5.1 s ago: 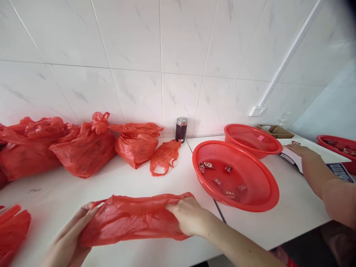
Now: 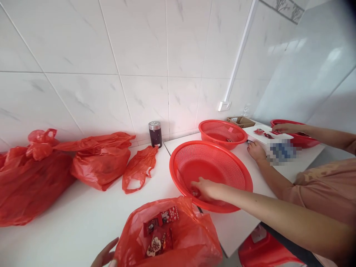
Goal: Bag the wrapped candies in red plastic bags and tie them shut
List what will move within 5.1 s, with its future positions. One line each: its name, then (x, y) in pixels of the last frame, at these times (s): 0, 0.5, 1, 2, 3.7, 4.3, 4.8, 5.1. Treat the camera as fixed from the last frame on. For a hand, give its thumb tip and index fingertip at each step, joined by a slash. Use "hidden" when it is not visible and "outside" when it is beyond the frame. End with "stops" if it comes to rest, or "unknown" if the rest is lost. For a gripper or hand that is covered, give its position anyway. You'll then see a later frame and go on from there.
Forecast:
red plastic bag: hidden hidden (170, 244) (87, 229) (107, 245) (119, 231) (117, 238) (118, 239)
handful of wrapped candies: (196, 192) (173, 197) hidden hidden hidden hidden hidden hidden
right hand: (199, 204)/(194, 193) (175, 200)/(169, 193) (205, 223)/(193, 215) (89, 164)/(84, 161) (140, 187)/(139, 197) (139, 194)/(138, 196) (138, 199)/(136, 202) (132, 205)/(129, 209)

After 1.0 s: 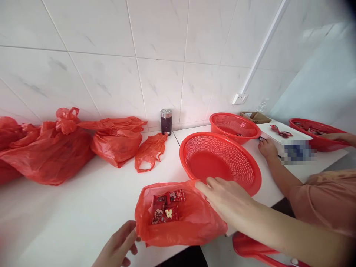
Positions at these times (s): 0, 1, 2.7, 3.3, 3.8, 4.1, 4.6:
red plastic bag: (178, 215) (124, 184) (125, 208) (133, 201) (132, 206) (132, 207) (134, 203)
right hand: (212, 204)/(200, 195) (123, 133)/(119, 130) (153, 167)/(151, 175) (150, 174)/(148, 176) (149, 178)/(147, 180) (144, 181)/(142, 185) (153, 174)/(150, 177)

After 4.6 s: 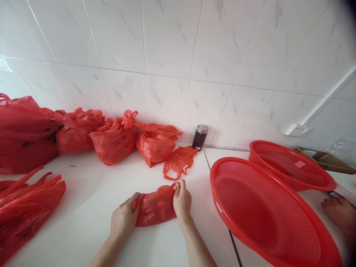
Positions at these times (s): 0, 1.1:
red plastic bag: (156, 206) (150, 210)
left hand: (137, 199)/(142, 203) (146, 196)/(148, 196)
right hand: (179, 184)/(176, 186) (183, 182)/(182, 180)

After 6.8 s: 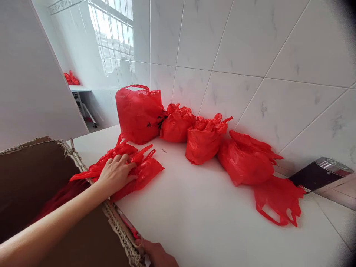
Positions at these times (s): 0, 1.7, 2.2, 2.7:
pile of filled red bags: (125, 169) (116, 163) (116, 163) (119, 161)

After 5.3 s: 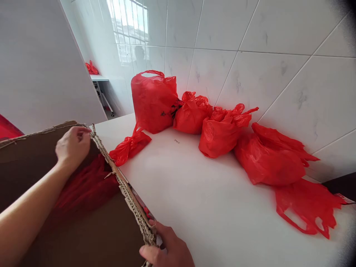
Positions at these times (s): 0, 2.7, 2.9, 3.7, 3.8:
red plastic bag: (307, 205) (307, 205) (308, 197) (294, 235) (300, 241)
large cardboard box: (70, 202) (146, 205) hidden hidden hidden
right hand: (146, 258)/(149, 225) (236, 258)/(231, 232) (316, 229)/(304, 216) outside outside

